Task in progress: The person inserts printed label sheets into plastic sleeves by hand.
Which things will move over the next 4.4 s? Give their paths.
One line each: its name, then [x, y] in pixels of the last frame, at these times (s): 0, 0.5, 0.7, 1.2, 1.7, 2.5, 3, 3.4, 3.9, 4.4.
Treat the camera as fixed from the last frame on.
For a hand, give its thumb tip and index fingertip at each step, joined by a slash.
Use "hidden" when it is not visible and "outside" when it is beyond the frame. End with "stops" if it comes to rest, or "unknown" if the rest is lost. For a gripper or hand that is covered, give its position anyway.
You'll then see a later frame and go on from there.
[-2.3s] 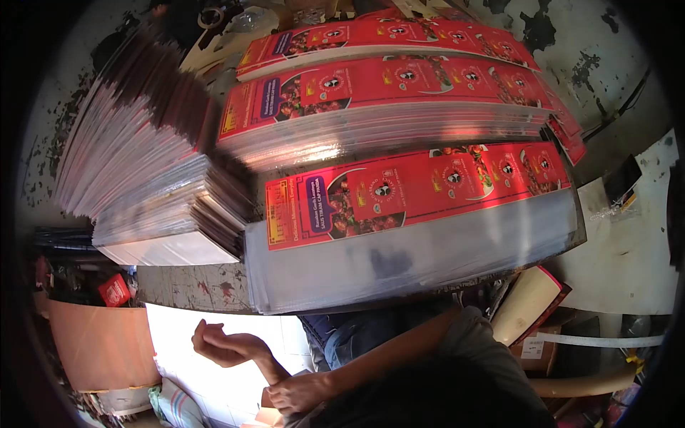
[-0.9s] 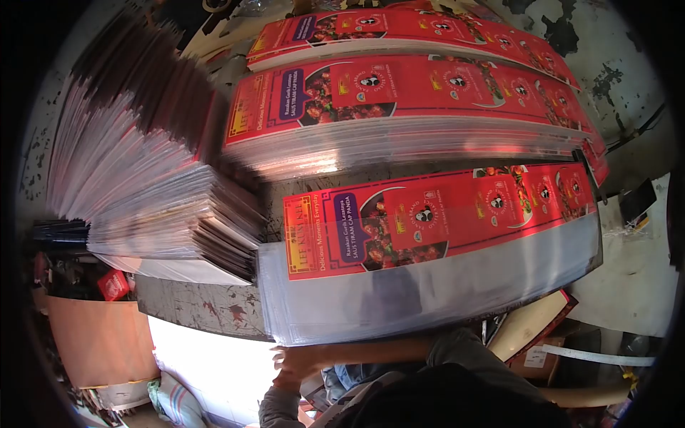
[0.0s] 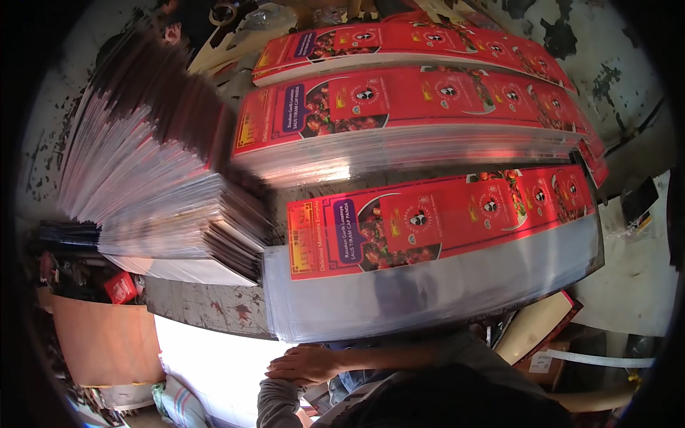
red printed label sheet: [452, 214] [452, 214] [452, 214] [452, 214] [452, 214] [453, 221] [458, 244] stops
clear plastic sleeve: [452, 278] [452, 278] [452, 278] [452, 278] [452, 278] [454, 262] [456, 267] [455, 258] [453, 245] [452, 243]
left hand: [334, 338]/[325, 334] [346, 366]/[342, 340] [342, 404]/[353, 367] [328, 268]/[318, 206] [329, 246]/[320, 197] [329, 229]/[315, 191] [333, 233]/[318, 219] [349, 256]/[333, 213] [352, 251]/[334, 219] [340, 237]/[323, 225]
right hand: [288, 384]/[269, 373] [445, 327]/[443, 311] [502, 300]/[505, 293] [597, 188]/[597, 179] [553, 190]/[561, 162] [561, 163]/[566, 164] [569, 166]/[573, 177] [566, 169]/[570, 179] [560, 169]/[568, 179] [526, 215]/[539, 196]

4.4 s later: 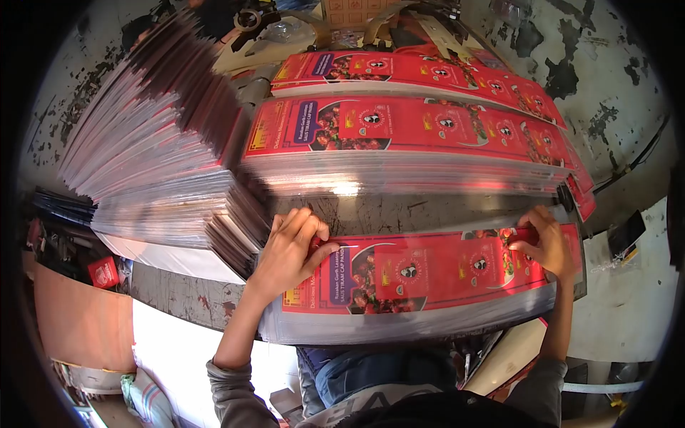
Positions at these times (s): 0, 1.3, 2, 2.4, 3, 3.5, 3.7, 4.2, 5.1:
red printed label sheet: [443, 271] [430, 269] [430, 272] [445, 176] [413, 142] [406, 123] [402, 123] [408, 124] hidden
clear plastic sleeve: [439, 269] [432, 263] [433, 267] [450, 173] [416, 137] [409, 120] [403, 121] [410, 121] hidden
left hand: [334, 251]/[319, 238] [314, 237]/[304, 234] [313, 234]/[302, 233] [248, 115]/[231, 115] [339, 181]/[343, 132] [358, 167]/[337, 108] unknown
right hand: [512, 246]/[526, 229] [547, 216]/[552, 214] [547, 214]/[552, 215] [593, 133]/[596, 139] [550, 108]/[555, 112] [549, 129]/[552, 115] [548, 115]/[558, 99] [433, 133]/[451, 112] [480, 101]/[486, 82]

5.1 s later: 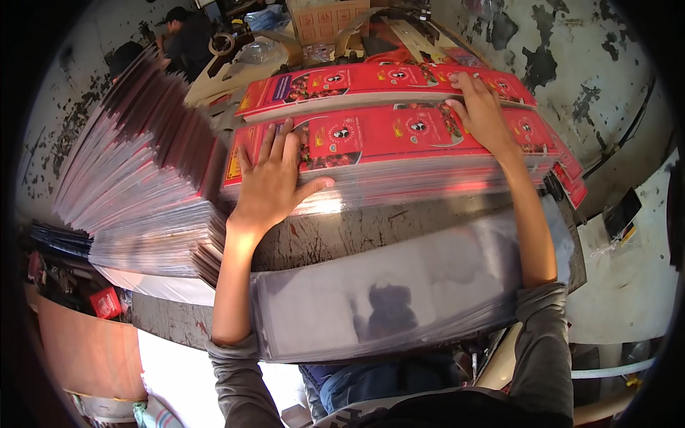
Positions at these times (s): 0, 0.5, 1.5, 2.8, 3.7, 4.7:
red printed label sheet: [370, 77] [373, 77] [395, 325] [385, 287] [405, 285] [408, 293]
right hand: [450, 100]/[454, 81] [456, 100]/[451, 81] [490, 338]/[512, 280] [443, 282]/[458, 253] [443, 283]/[456, 257] [441, 286]/[481, 234]

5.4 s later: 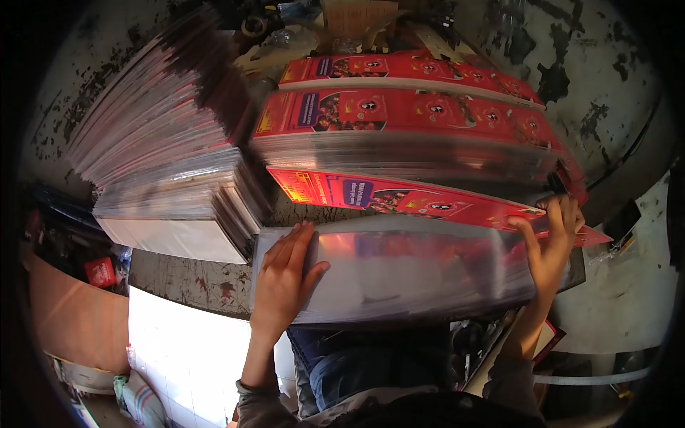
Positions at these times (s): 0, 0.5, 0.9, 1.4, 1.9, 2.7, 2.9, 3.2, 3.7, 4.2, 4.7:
red printed label sheet: [471, 209] [406, 197] [218, 114] [184, 146] [392, 189] [441, 198] [443, 195] [446, 196] [447, 197] [448, 197] [450, 202]
clear plastic sleeve: [420, 272] [424, 267] [436, 268] [420, 279] [410, 270] [402, 270] [401, 267] [399, 267] [399, 268] stops
left hand: [324, 265]/[310, 227] [314, 266]/[319, 250] [321, 270]/[324, 260] [315, 263]/[312, 256] [250, 237]/[240, 242] [274, 242]/[263, 219] [271, 240]/[264, 221] [271, 240]/[266, 222] [270, 241]/[266, 225] [272, 243]/[268, 226] [274, 241]/[280, 226]
right hand: [510, 218]/[540, 208] [457, 197]/[493, 175] [219, 101]/[272, 64] [176, 127]/[217, 119] [424, 185]/[442, 161] [469, 183]/[489, 172] [469, 182]/[493, 172] [470, 185]/[495, 172] [470, 185]/[494, 172] [470, 187]/[494, 174] [472, 193]/[499, 178]

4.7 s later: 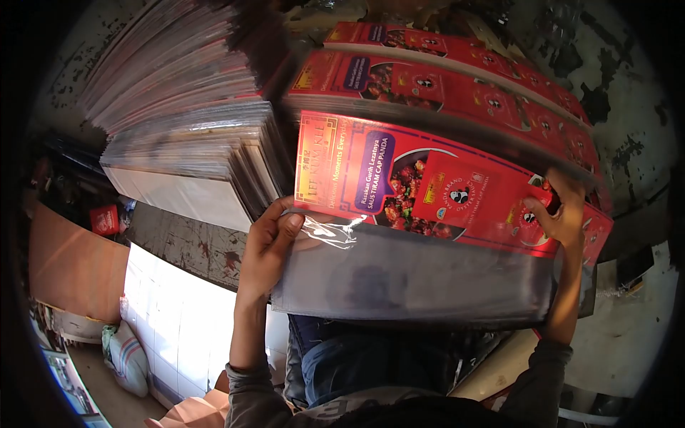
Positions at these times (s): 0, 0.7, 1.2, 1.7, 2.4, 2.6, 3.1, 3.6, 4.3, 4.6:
red printed label sheet: [495, 205] [499, 206] [493, 207] [478, 223] [486, 212] [484, 206] [476, 208] [474, 207] [474, 216] [474, 218]
clear plastic sleeve: [436, 270] [435, 270] [435, 271] [439, 281] [457, 272] [457, 272] [457, 272] [458, 266] [459, 264] [461, 259]
left hand: [297, 214]/[305, 198] [302, 213]/[314, 205] [294, 213]/[307, 198] [295, 213]/[301, 188] [400, 231]/[403, 174] [397, 211]/[406, 157] [391, 222]/[394, 162] [381, 210]/[390, 161] [381, 197]/[378, 163] [380, 200]/[378, 161]
right hand: [520, 201]/[548, 191] [526, 203]/[554, 195] [521, 202]/[543, 194] [503, 215]/[521, 202] [523, 198]/[528, 173] [533, 227]/[539, 194] [531, 229]/[546, 197] [529, 226]/[545, 196] stops

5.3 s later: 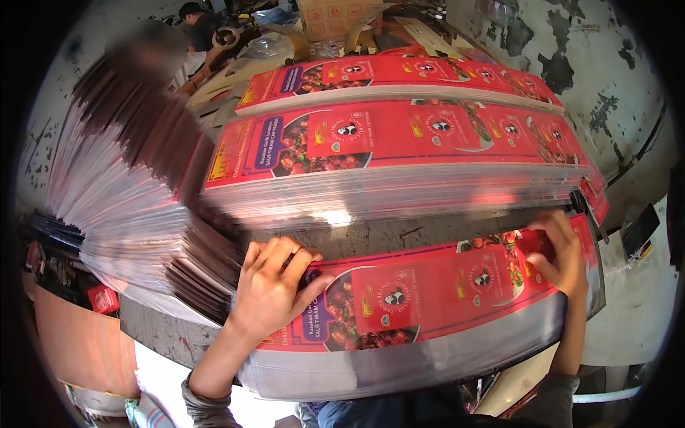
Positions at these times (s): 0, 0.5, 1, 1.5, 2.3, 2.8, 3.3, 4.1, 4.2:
clear plastic sleeve: [436, 318] [434, 314] [431, 315] [431, 315] [432, 305] [431, 296] [427, 290] [431, 296] [439, 290]
left hand: [325, 281]/[313, 261] [338, 324]/[333, 272] [338, 325]/[336, 261] [328, 300]/[312, 247] [330, 297]/[312, 251] [315, 282]/[288, 266] [306, 270]/[285, 263] [287, 265]/[264, 263] [262, 263]/[236, 258]
right hand: [522, 260]/[538, 229] [521, 249]/[541, 219] [523, 242]/[546, 226] [525, 237]/[545, 231] [524, 237]/[548, 236] [533, 252]/[557, 235] [539, 237]/[551, 234] [561, 228]/[568, 231] [576, 222]/[580, 227]

